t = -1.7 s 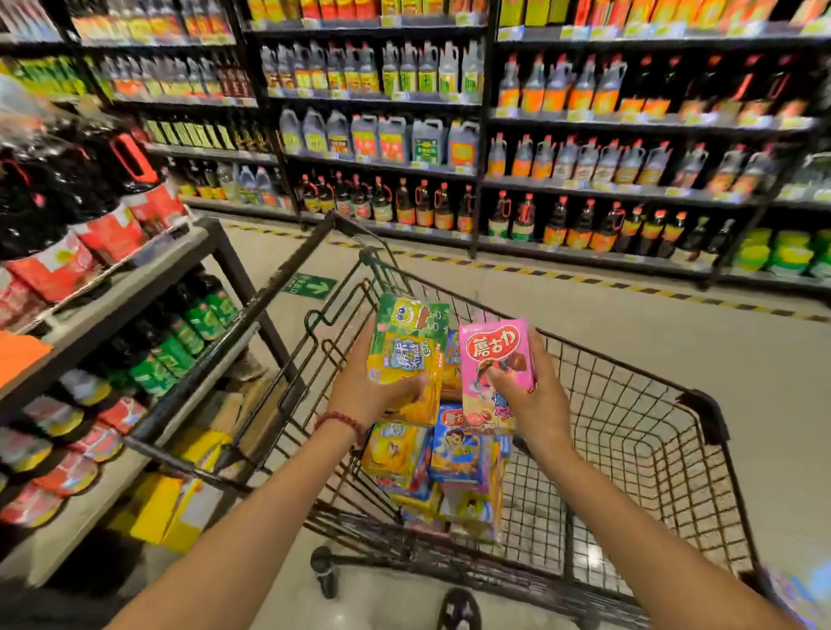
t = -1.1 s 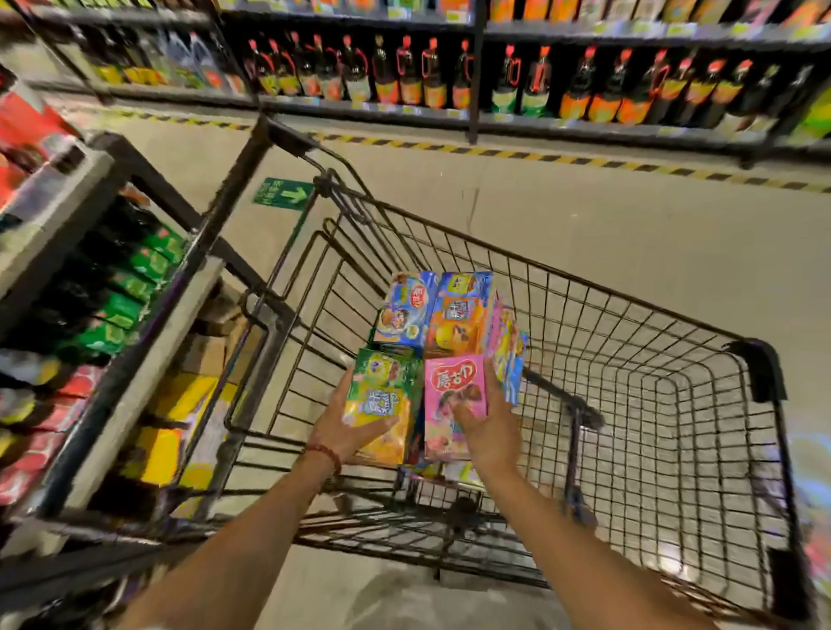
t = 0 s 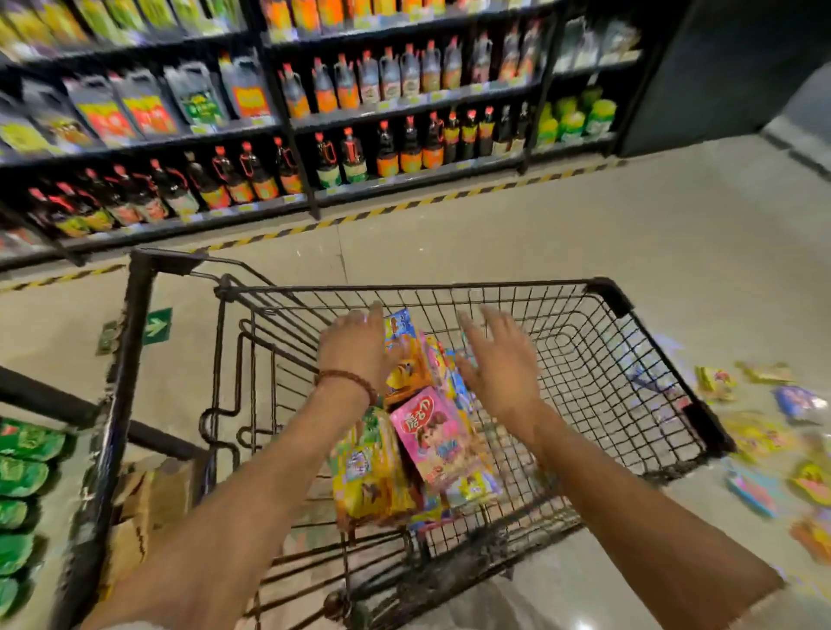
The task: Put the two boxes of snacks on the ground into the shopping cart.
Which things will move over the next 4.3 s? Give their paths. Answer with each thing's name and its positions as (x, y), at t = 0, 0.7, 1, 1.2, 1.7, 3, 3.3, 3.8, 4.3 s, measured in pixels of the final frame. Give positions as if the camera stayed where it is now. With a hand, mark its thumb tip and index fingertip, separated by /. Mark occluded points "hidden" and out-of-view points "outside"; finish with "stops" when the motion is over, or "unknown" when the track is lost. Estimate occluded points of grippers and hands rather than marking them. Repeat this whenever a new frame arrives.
blue snack box with a white ring: hidden (664, 379) (664, 379) (664, 379) (664, 379) (666, 379) (661, 384) (703, 375) outside
red snack box: hidden (713, 415) (713, 415) (713, 415) (713, 415) (705, 409) (700, 407) (747, 396) outside
left hand: (402, 340)/(375, 298) outside outside outside outside (655, 385)/(672, 361) (662, 395)/(663, 373) (705, 390)/(703, 356) outside
right hand: (457, 357)/(463, 316) outside outside outside outside (695, 416)/(716, 423) (685, 420)/(710, 416) (737, 399)/(765, 386) outside

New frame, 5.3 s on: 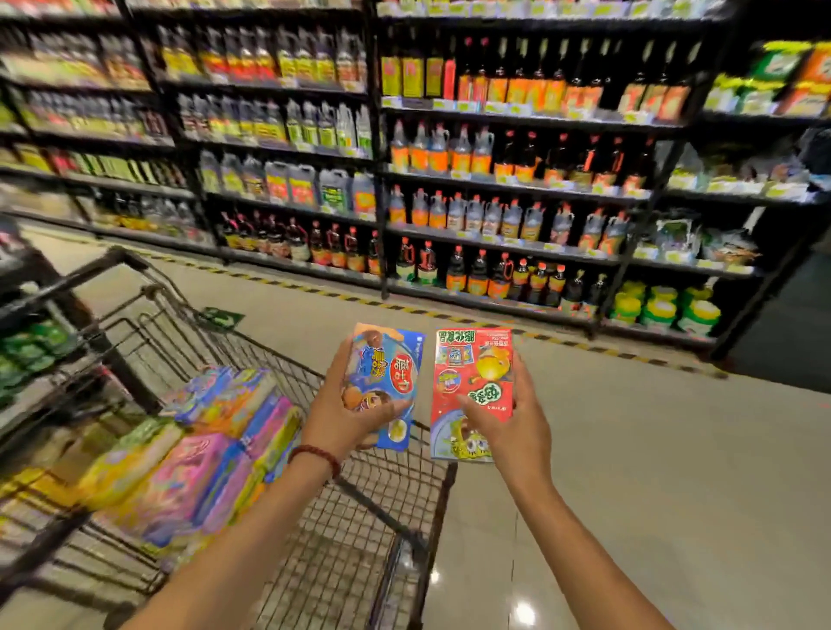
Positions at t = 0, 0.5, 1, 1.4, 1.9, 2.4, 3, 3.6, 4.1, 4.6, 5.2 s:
blue snack box with a white ring: (382, 386) (310, 460) (331, 495) (334, 493) (334, 484) (326, 491) stops
red snack box: (471, 392) (360, 465) (366, 500) (366, 496) (366, 492) (366, 500) stops
black wire shopping cart: (221, 474) (221, 474) (221, 474) (221, 474) (221, 474) (221, 474) (221, 474) (206, 450) (228, 450) (273, 474) (393, 503)
left hand: (407, 404)/(358, 336) (318, 470)/(300, 421) (332, 497)/(319, 461) (338, 492)/(323, 465) (339, 484)/(328, 457) (326, 398)/(330, 364) (258, 458)/(280, 400) outside/(238, 607) (210, 627)/(252, 621) outside outside
right hand: (455, 395)/(505, 350) (348, 460)/(390, 434) (359, 495)/(388, 478) (359, 493)/(392, 475) (369, 492)/(394, 473) (365, 428)/(387, 397) (304, 510)/(346, 470) (242, 622)/outside (276, 629)/outside outside outside

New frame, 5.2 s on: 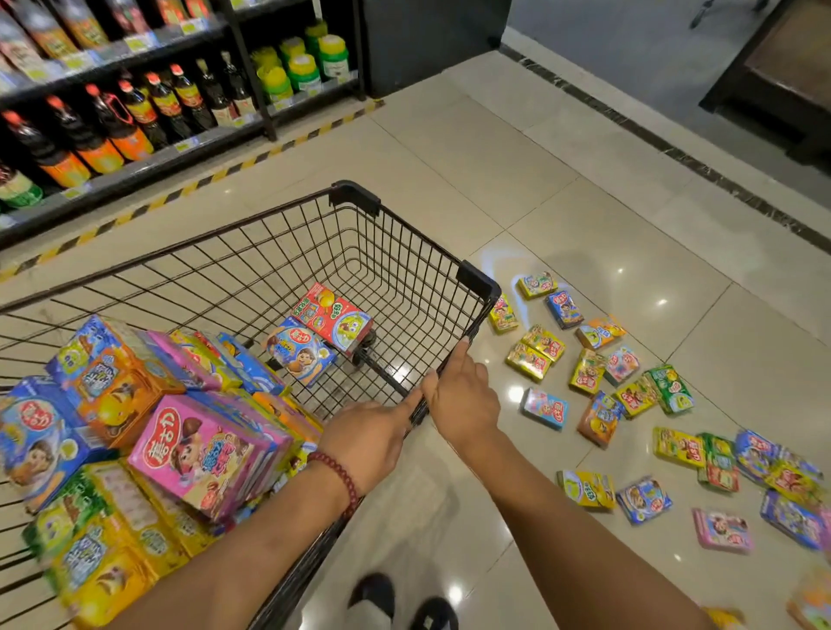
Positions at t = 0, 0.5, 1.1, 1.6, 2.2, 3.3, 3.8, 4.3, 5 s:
black wire shopping cart: (221, 396) (258, 299) (268, 249) (197, 379) stops
yellow snack box: (503, 314) (503, 314) (503, 314) (503, 314) (503, 314) (503, 314) (501, 312) (509, 310) (541, 273)
yellow snack box: (543, 343) (543, 343) (543, 343) (543, 343) (543, 343) (543, 343) (536, 344) (540, 340) (581, 291)
left hand: (409, 414)/(427, 361) (431, 285)/(442, 248) (412, 245)/(433, 213) (451, 168)/(448, 139) outside (533, 289)/(514, 270) (514, 321)/(483, 303) (523, 320)/(495, 298) (550, 288)/(532, 252)
right hand: (434, 366)/(467, 333) (446, 256)/(472, 232) (438, 212)/(467, 194) (488, 141)/(509, 127) outside (563, 303)/(572, 302) (532, 359)/(547, 345) (535, 345)/(544, 320) (577, 288)/(591, 272)

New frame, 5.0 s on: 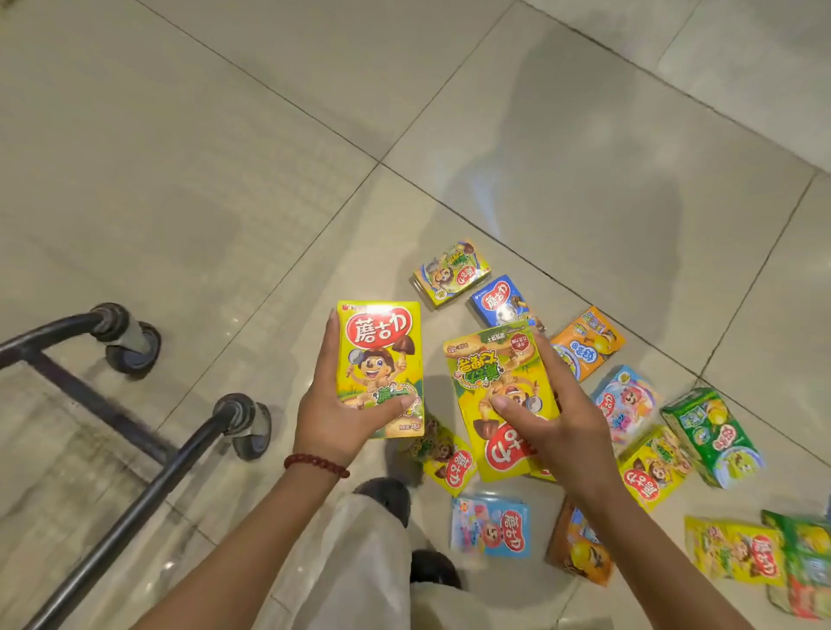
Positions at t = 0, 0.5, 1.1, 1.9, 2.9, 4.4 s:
yellow snack box: (379, 368) hidden hidden hidden outside outside
yellow snack box: (504, 400) hidden hidden hidden outside outside

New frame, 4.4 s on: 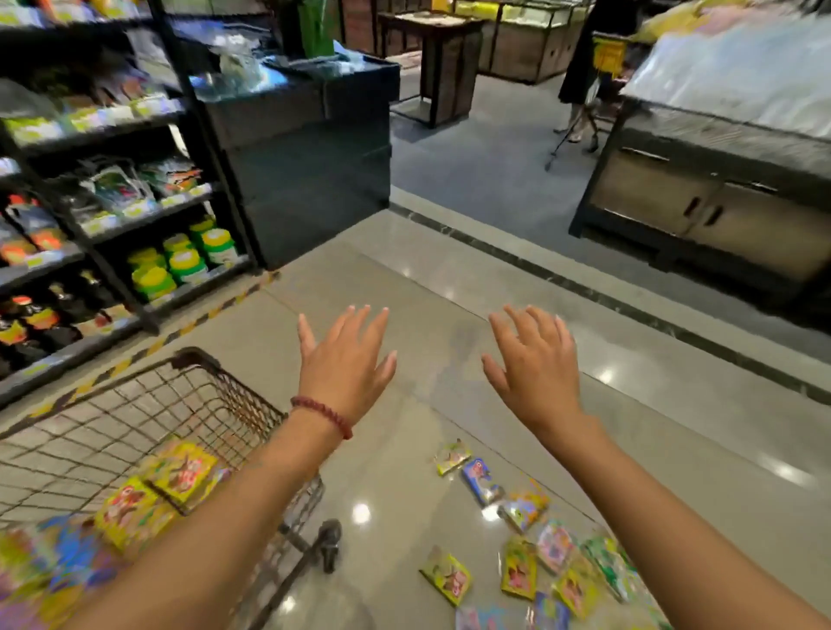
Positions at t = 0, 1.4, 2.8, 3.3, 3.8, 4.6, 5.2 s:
yellow snack box: (447, 575) (452, 579) (439, 600) (426, 539) (283, 435) outside (66, 487)
light blue and pink snack box: (480, 618) outside (494, 621) (520, 553) (434, 411) (75, 386) (128, 429)
left hand: (394, 347)/(382, 300) (443, 578)/(463, 550) (447, 612)/(434, 562) (436, 552)/(396, 493) (308, 424)/(217, 361) outside (80, 482)/(13, 492)
right hand: (488, 356)/(500, 321) outside/(484, 617) (497, 622)/(512, 596) (517, 548)/(538, 509) (433, 405)/(460, 346) (90, 388)/(91, 352) (126, 428)/(134, 402)

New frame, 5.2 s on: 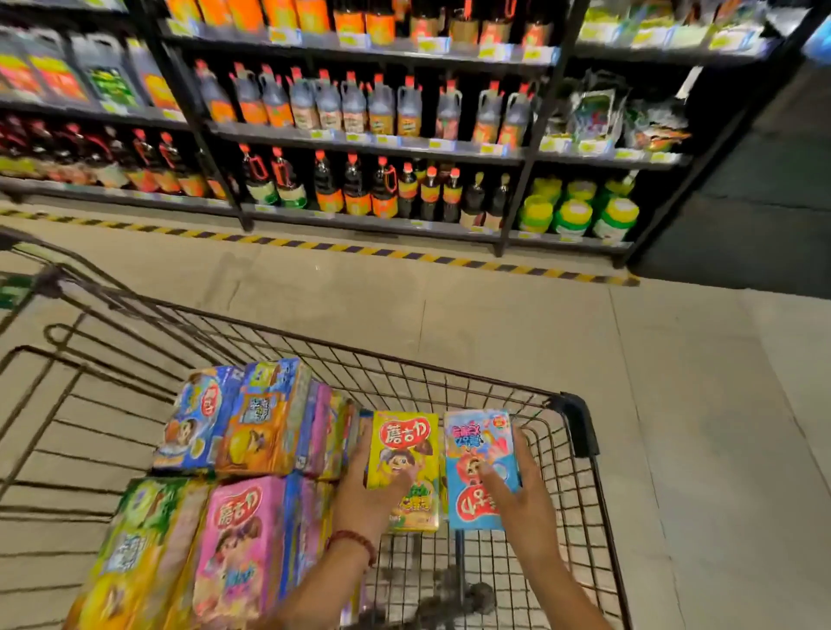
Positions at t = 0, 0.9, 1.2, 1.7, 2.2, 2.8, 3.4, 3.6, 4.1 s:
yellow snack box: (404, 470) (407, 467) (404, 468) (405, 492) hidden hidden hidden hidden hidden
light blue and pink snack box: (480, 469) (461, 467) (458, 467) (466, 476) (466, 476) hidden hidden hidden hidden
left hand: (414, 474)/(375, 424) (415, 467)/(384, 434) (408, 467)/(381, 442) (462, 388)/(457, 347) outside unknown
right hand: (479, 465)/(501, 434) (463, 462)/(485, 439) (465, 464)/(487, 439) (525, 400)/(545, 363) outside unknown

